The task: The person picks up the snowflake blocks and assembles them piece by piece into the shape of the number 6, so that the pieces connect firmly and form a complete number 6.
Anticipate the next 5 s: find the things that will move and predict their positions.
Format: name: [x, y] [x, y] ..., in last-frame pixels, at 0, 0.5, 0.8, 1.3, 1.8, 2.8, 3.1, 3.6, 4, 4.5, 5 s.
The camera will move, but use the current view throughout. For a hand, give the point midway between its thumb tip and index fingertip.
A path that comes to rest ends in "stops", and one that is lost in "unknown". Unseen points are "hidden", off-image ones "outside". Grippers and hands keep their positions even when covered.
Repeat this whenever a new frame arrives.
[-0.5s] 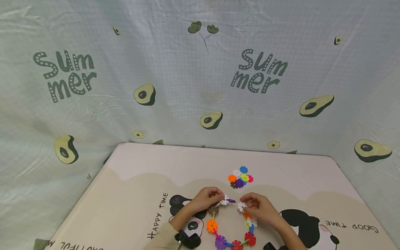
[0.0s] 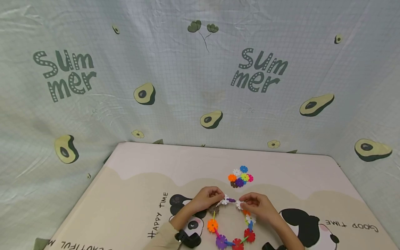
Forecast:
purple snowflake block: [232, 200] [230, 198] [231, 199] [231, 199] [231, 201] [231, 199] [231, 199] [230, 200] [230, 199] [229, 199] [224, 203]
yellow-green snowflake block: [250, 221] [250, 221] [250, 221] [251, 213] [243, 203] [239, 201] [239, 202] [237, 201] [237, 200] [236, 199] [230, 203]
right hand: [237, 201] [247, 211] [246, 220] [248, 208] [242, 198] [238, 198] [238, 198] [236, 198] [236, 195] [238, 211] [237, 202]

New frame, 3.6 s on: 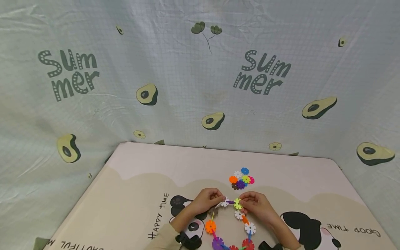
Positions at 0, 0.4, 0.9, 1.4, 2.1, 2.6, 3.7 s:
purple snowflake block: [231, 202] [231, 201] [230, 200] [225, 205] [222, 207] [222, 208] [221, 202]
yellow-green snowflake block: [238, 203] [238, 202] [237, 201] [231, 205] [229, 207] [229, 206] [228, 199]
purple snowflake block: [241, 184] [241, 184] [241, 184] [241, 184] [241, 184] [242, 189] [237, 200]
right hand: [237, 200] [237, 197] [239, 213] [238, 205] [237, 186] [238, 189] [236, 202]

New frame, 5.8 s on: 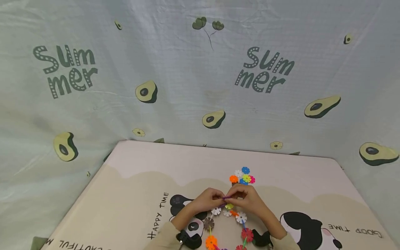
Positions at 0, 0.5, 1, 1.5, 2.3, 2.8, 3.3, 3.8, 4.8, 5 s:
multicolored snowflake block chain: [227, 228] [229, 225] [229, 225] [229, 225] [229, 225] [228, 225] [229, 227] [229, 225] [231, 218] [231, 218]
yellow-green snowflake block: [229, 206] [227, 198] [227, 198] [227, 199] [226, 197] [225, 197] [228, 200] [225, 197] [221, 193] [221, 194]
purple snowflake block: [226, 198] [236, 198] [236, 199] [235, 200] [234, 198] [236, 198] [235, 200] [232, 199] [228, 192] [228, 193]
left hand: [223, 202] [222, 197] [222, 198] [223, 199] [223, 195] [221, 196] [223, 199] [221, 196] [218, 193] [218, 193]
right hand: [225, 199] [235, 200] [234, 201] [234, 202] [234, 200] [235, 199] [233, 202] [229, 204] [239, 196] [239, 196]

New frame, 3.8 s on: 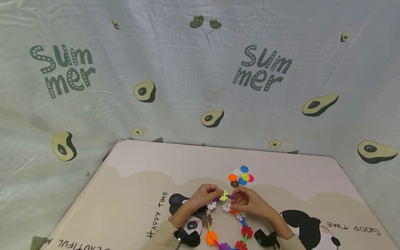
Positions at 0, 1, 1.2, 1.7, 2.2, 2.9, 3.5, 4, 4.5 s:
multicolored snowflake block chain: [227, 223] [230, 217] [230, 217] [230, 219] [229, 222] [228, 223] [235, 219] [233, 224] [233, 224]
purple snowflake block: [217, 199] [214, 196] [214, 196] [215, 198] [216, 201] [217, 202] [232, 194] [240, 204] [241, 203]
yellow-green snowflake block: [224, 196] [220, 192] [220, 193] [222, 195] [222, 198] [224, 198] [239, 195] [247, 209] [248, 208]
purple snowflake block: [231, 197] [227, 190] [227, 192] [228, 193] [229, 197] [229, 198] [245, 200] [251, 216] [252, 216]
left hand: [220, 195] [216, 191] [217, 191] [218, 193] [219, 195] [220, 195] [213, 202] [218, 203] [219, 200]
right hand: [228, 202] [237, 194] [238, 194] [232, 194] [232, 198] [231, 199] [246, 204] [250, 217] [245, 195]

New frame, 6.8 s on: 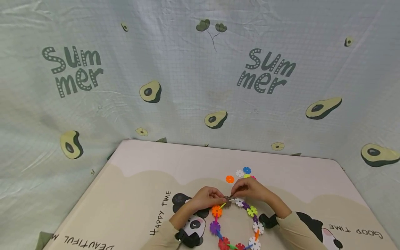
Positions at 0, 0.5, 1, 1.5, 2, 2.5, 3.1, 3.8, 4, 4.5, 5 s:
yellow-green snowflake block: [247, 176] [247, 176] [247, 178] [247, 179] [247, 180] [247, 178] [245, 183] [240, 188] [238, 191] stops
right hand: [230, 195] [228, 197] [231, 192] [240, 184] [241, 183] [243, 180] [243, 184] [238, 188] [237, 190] [234, 189] [233, 189]

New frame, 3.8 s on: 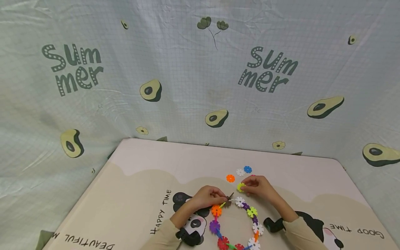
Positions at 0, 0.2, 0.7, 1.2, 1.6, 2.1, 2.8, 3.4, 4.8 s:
yellow-green snowflake block: [241, 187] [239, 190] stops
blue snowflake block: hidden hidden hidden hidden hidden hidden hidden [249, 184] [244, 192]
left hand: [223, 200] [223, 200] [223, 200] [223, 200] [223, 200] [223, 200] [222, 197] [228, 189] [229, 193]
right hand: [239, 187] [237, 189] [235, 188] [234, 188] [232, 189] [232, 190] [240, 186] [247, 183] [242, 193]

